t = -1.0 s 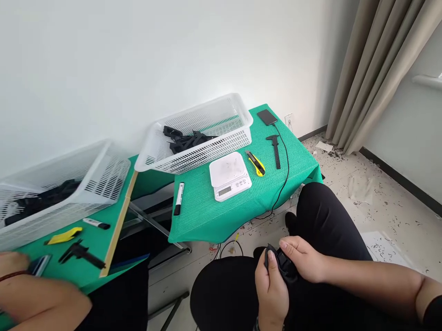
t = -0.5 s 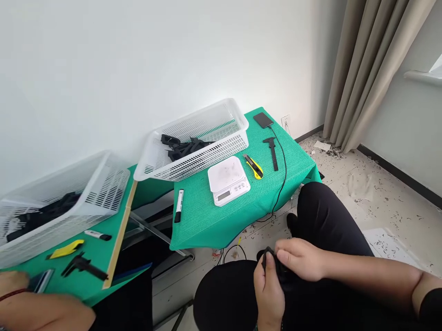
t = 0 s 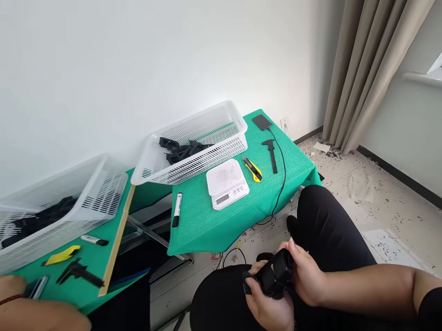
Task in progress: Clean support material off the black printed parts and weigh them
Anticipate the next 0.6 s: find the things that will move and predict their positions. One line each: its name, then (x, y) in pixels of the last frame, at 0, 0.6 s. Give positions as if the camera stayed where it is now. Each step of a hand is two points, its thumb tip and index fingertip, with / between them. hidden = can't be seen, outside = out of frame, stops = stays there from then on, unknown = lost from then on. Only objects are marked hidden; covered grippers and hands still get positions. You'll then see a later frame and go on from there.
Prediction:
black printed part: (276, 272) (270, 283)
right hand: (289, 238)/(282, 259) (262, 273)/(279, 283)

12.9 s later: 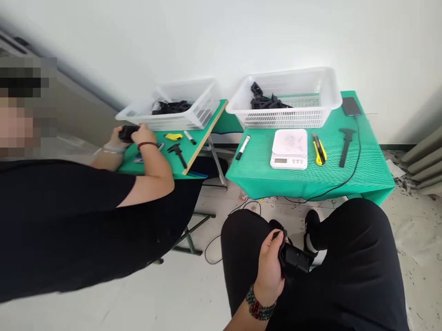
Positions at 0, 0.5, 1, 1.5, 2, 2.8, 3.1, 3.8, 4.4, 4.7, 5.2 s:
black printed part: (294, 259) (298, 261) (302, 242) (326, 236) (319, 229) (318, 238) (318, 245) (318, 247) stops
left hand: (284, 232)/(281, 238) (288, 233)/(285, 238) (283, 219)/(281, 218) (297, 225)/(299, 228) (304, 232)/(307, 236) (308, 238)/(307, 240) (309, 240)/(311, 239) (309, 240)/(311, 248) stops

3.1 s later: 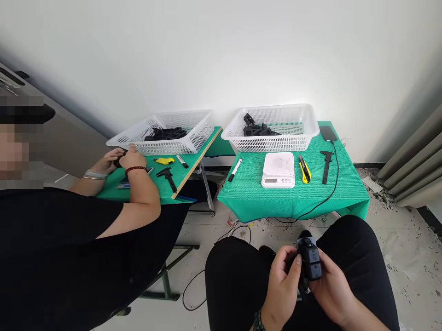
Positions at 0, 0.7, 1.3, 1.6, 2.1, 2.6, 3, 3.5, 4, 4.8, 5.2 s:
black printed part: (309, 258) (310, 260) (309, 263) (308, 263) (309, 264) (310, 265) (310, 265) (309, 265) (308, 269) (297, 277) (304, 273)
left hand: (301, 253)/(304, 254) (301, 253)/(304, 263) (300, 256)/(303, 266) (298, 254)/(302, 265) (298, 255)/(303, 266) (299, 255)/(302, 267) (299, 257)/(302, 268) (297, 256)/(301, 268) (292, 261)/(298, 263) (284, 248)/(288, 256) (293, 258)/(300, 255)
right hand: (315, 249)/(309, 250) (315, 249)/(309, 254) (313, 252)/(307, 255) (312, 252)/(306, 255) (312, 251)/(306, 256) (311, 252)/(308, 258) (312, 252)/(309, 259) (311, 250)/(306, 256) (308, 251)/(303, 256) (297, 257)/(296, 268) (303, 248)/(303, 251)

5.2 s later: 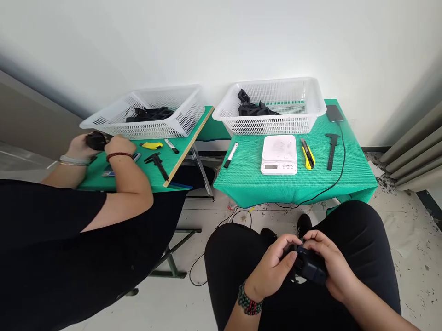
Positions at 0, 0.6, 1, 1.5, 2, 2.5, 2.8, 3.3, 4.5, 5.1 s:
black printed part: (309, 265) (300, 238) (311, 239) (304, 277) (319, 252) (312, 258) (317, 255) (317, 275) (312, 250) (313, 261)
left hand: (297, 250)/(303, 246) (283, 235)/(287, 229) (296, 243)/(299, 245) (294, 236)/(291, 245) (310, 249)/(306, 246) (288, 233)/(286, 233) (303, 242)/(303, 242) (306, 255)/(305, 257) (306, 243)/(305, 254) (305, 241)/(297, 254)
right hand: (308, 240)/(308, 241) (321, 228)/(314, 230) (327, 224)/(309, 227) (306, 250)/(302, 267) (324, 230)/(317, 242) (313, 234)/(306, 247) (320, 235)/(316, 248) (310, 252)/(310, 270) (318, 227)/(313, 238) (311, 234)/(301, 246)

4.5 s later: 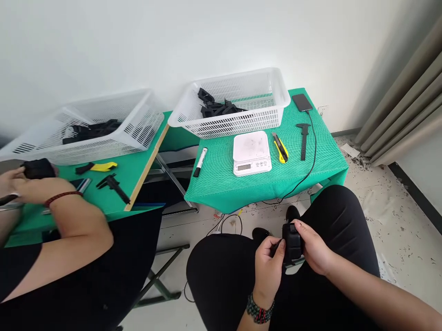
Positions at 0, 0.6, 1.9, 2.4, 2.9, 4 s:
black printed part: (292, 243) (294, 254) (289, 239) (297, 244) (312, 277) (291, 227)
left hand: (285, 238)/(286, 248) (284, 236)/(280, 250) (272, 230)/(276, 233) (289, 240)/(289, 248) (299, 241)/(298, 251) (275, 219)/(272, 219)
right hand: (294, 220)/(293, 231) (287, 229)/(282, 241) (297, 233)/(287, 224) (293, 231)/(282, 224) (289, 250)/(276, 244) (312, 216)/(294, 211)

